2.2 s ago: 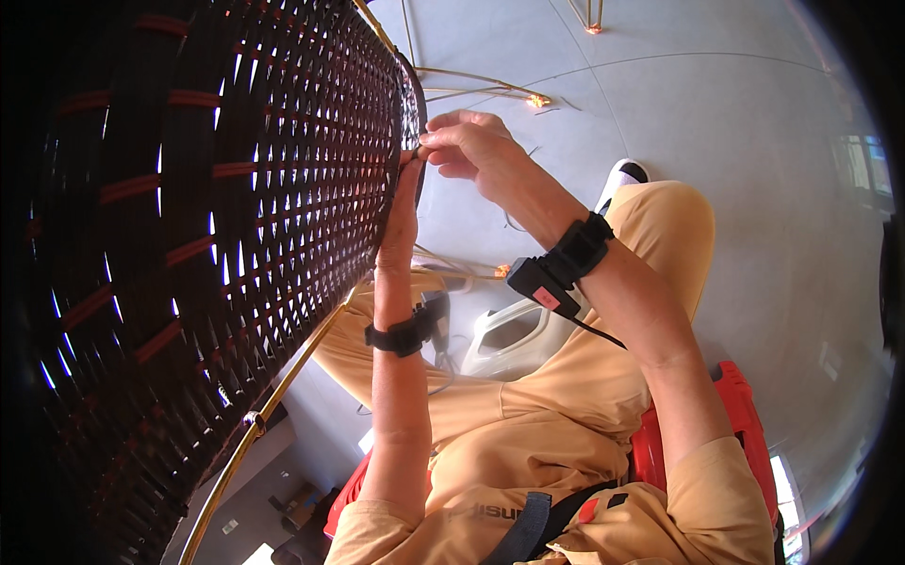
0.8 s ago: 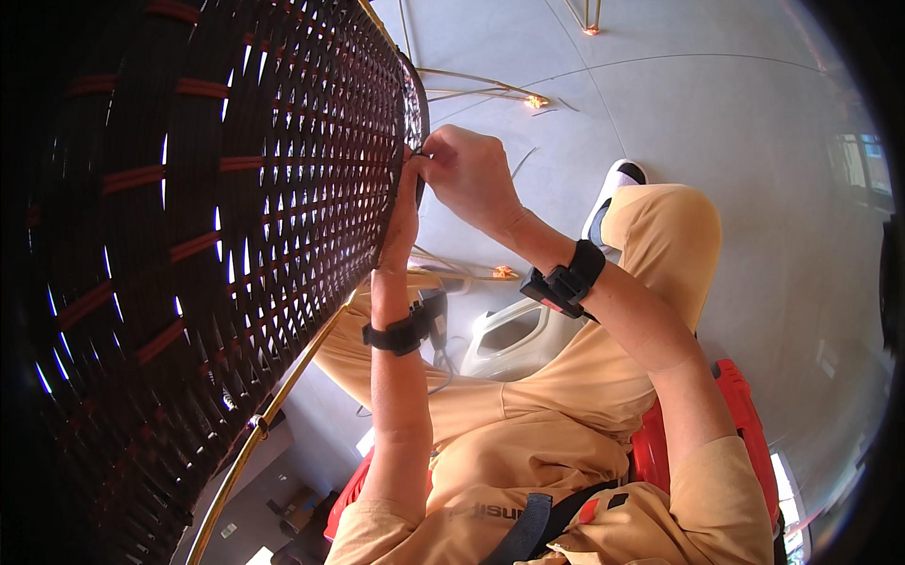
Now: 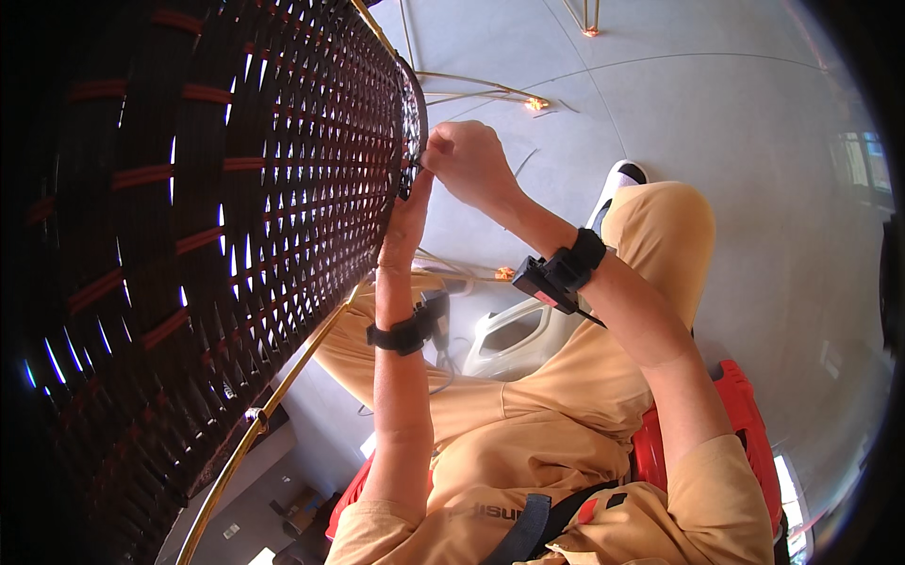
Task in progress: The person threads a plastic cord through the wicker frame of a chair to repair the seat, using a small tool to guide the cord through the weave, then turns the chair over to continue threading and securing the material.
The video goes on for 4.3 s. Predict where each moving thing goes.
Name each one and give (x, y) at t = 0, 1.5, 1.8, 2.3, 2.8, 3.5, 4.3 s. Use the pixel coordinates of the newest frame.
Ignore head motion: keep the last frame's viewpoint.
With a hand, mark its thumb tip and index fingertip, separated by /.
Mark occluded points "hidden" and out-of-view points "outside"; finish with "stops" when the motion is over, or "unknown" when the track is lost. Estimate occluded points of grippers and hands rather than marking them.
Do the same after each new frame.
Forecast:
left hand: (428, 168)/(411, 150) (430, 185)/(399, 156) stops
right hand: (434, 152)/(437, 157) (431, 154)/(445, 167) (423, 164)/(434, 181) (432, 159)/(444, 172) (466, 155)/(458, 141) (444, 157)/(439, 160) (462, 147)/(464, 140)

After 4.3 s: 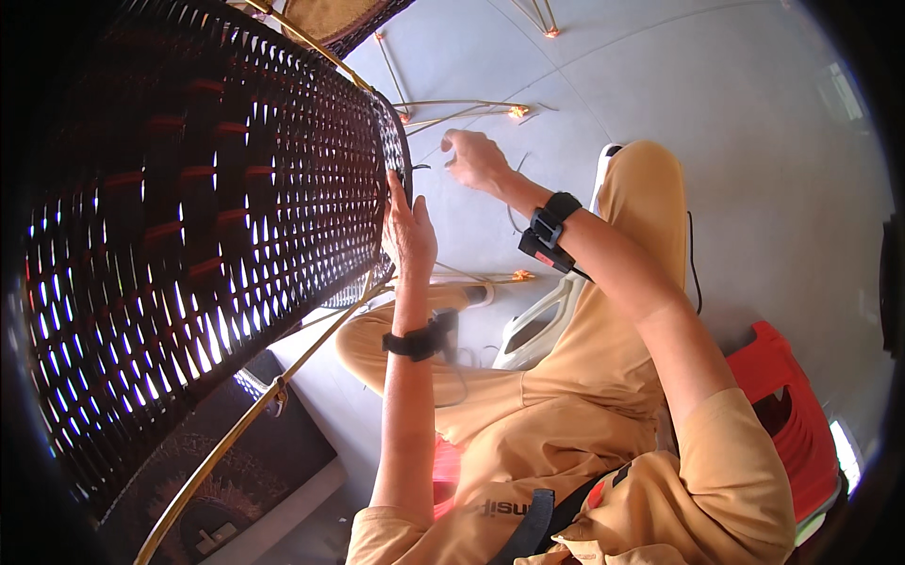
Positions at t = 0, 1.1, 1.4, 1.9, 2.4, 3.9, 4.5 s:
left hand: (421, 195)/(390, 168) (427, 217)/(395, 190) (423, 207)/(396, 185) (414, 182)/(397, 157) (422, 195)/(403, 177) (418, 193)/(398, 173) (407, 169)/(410, 163)
right hand: (448, 160)/(450, 153) (427, 167)/(426, 165) (427, 170)/(429, 168) (412, 179)/(427, 187) (421, 172)/(431, 180) (411, 170)/(411, 175) (415, 160)/(425, 166)

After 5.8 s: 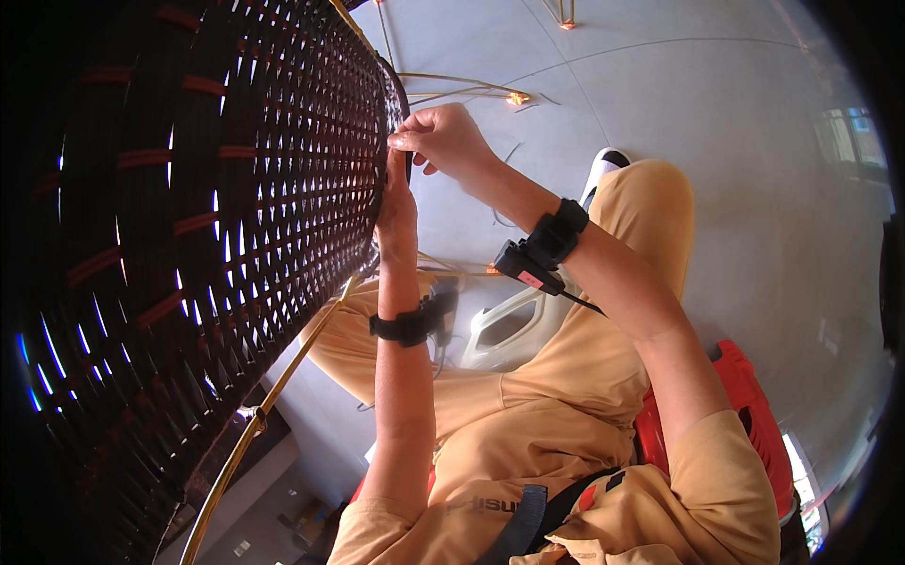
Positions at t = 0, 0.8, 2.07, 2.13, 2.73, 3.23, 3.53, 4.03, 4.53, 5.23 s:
short dark plastic cord: (394, 140) (397, 143) (395, 137) (396, 141) (400, 151) (405, 146) (396, 154) (399, 156) (394, 156) (414, 156)
left hand: (396, 144)/(398, 142) (435, 212)/(391, 178) (444, 211)/(396, 174) (443, 212)/(396, 174) (436, 199)/(395, 153) (443, 186)/(400, 147) (425, 186)/(398, 150) (421, 182)/(396, 155) (413, 187)/(391, 162) (422, 195)/(402, 152)
right hand: (396, 137)/(398, 143) (395, 147)/(391, 143) (390, 144)/(390, 133) (391, 137)/(391, 128) (402, 140)/(403, 137) (405, 140)/(402, 130) (402, 133)/(405, 133) (408, 150)/(402, 144) (399, 144)/(401, 142) (419, 149)/(409, 109)

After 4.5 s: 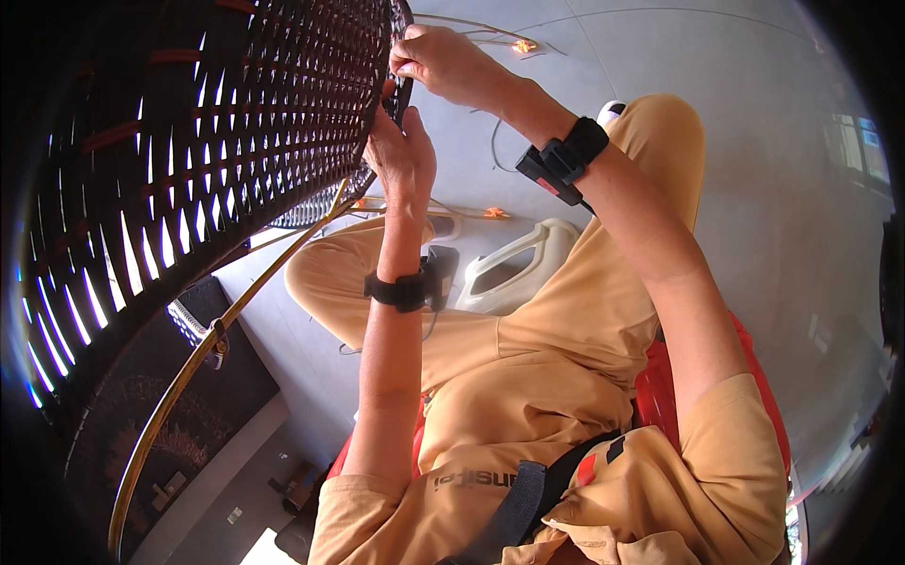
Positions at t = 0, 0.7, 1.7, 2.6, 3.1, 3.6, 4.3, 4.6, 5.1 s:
dark brown wicker chair with gold frame: (259, 106) (259, 106) (259, 106) (259, 106) (259, 106) (259, 106) (183, 187) (111, 328) (194, 237)
short dark plastic cord: (392, 76) (413, 74) (396, 80) (415, 62) hidden hidden hidden hidden hidden
left hand: (410, 109)/(388, 84) (420, 116)/(400, 69) (420, 104)/(386, 74) (429, 98)/(403, 66) (390, 316)/(390, 248) unknown
right hand: (398, 65)/(400, 64) (420, 66)/(411, 30) (398, 73)/(425, 49) (409, 48)/(404, 65) (509, 88)/(510, 101) (369, 320)/(360, 181) (248, 500)/(134, 497) (186, 386)/(114, 415) unknown

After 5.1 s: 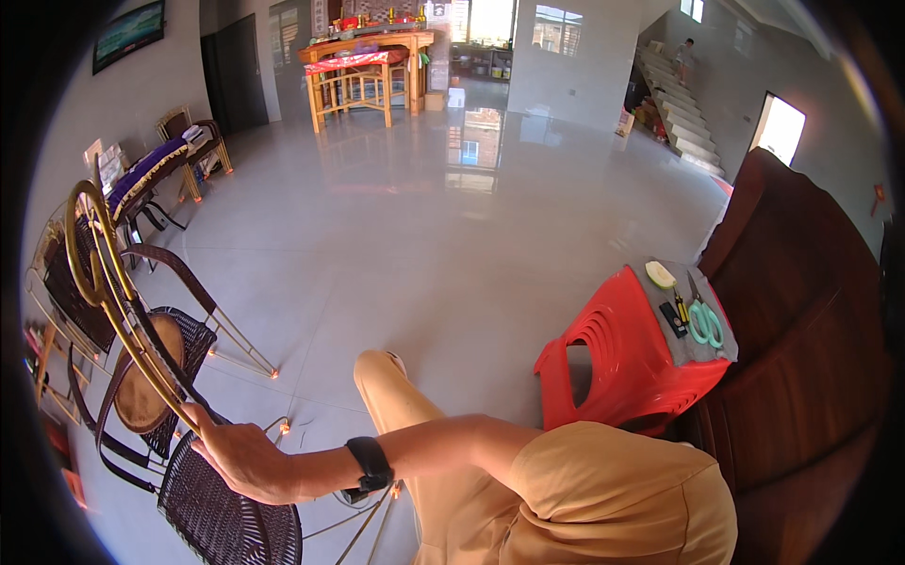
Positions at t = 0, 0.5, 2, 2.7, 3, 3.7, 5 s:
dark brown wicker chair with gold frame: (205, 459) (259, 423) (271, 441) (280, 455) (281, 456) (327, 472) (343, 472)
right hand: (197, 442)/(189, 399) (247, 244)/(249, 225) (331, 470)/(335, 407) (393, 420)/(382, 395) (389, 366)/(379, 348) (373, 315)/(378, 288) (424, 506)/(412, 495)

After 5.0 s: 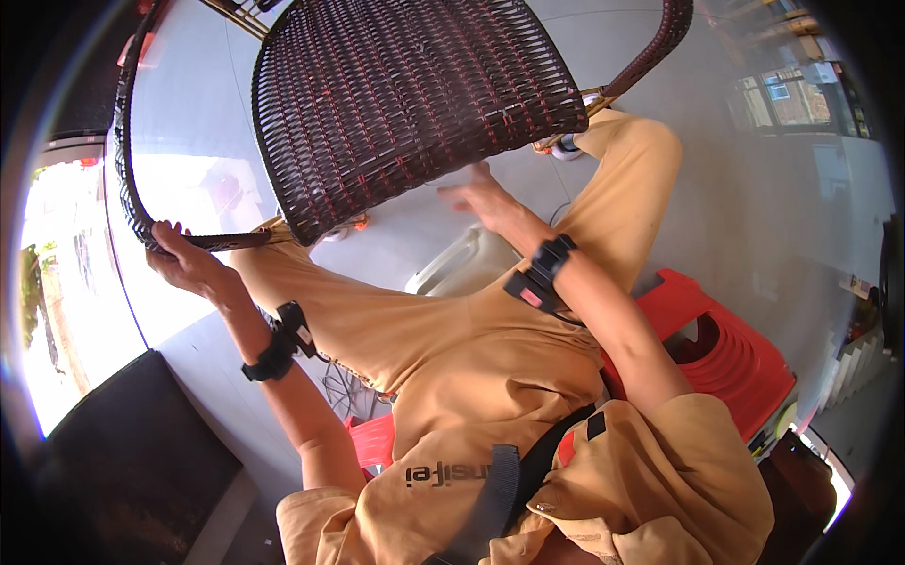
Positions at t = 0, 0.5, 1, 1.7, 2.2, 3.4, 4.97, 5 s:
dark brown wicker chair with gold frame: (403, 82) (401, 58) stops
dark plastic wicker strip: hidden hidden hidden (441, 208) (470, 206) (435, 203) hidden hidden
left hand: (160, 220)/(160, 227) (335, 192)/(298, 171) (434, 189)/(405, 132) (412, 118)/(392, 72) (417, 96)/(383, 52) (406, 164)/(433, 107) (275, 231)/(274, 242) (274, 235)/(272, 246)
right hand: (440, 193)/(444, 174) (432, 188)/(433, 157) (436, 194)/(438, 219) (427, 201)/(432, 205) (443, 219)/(451, 222) (405, 235)/(432, 253) (613, 121)/(619, 115) (615, 123)/(621, 117)

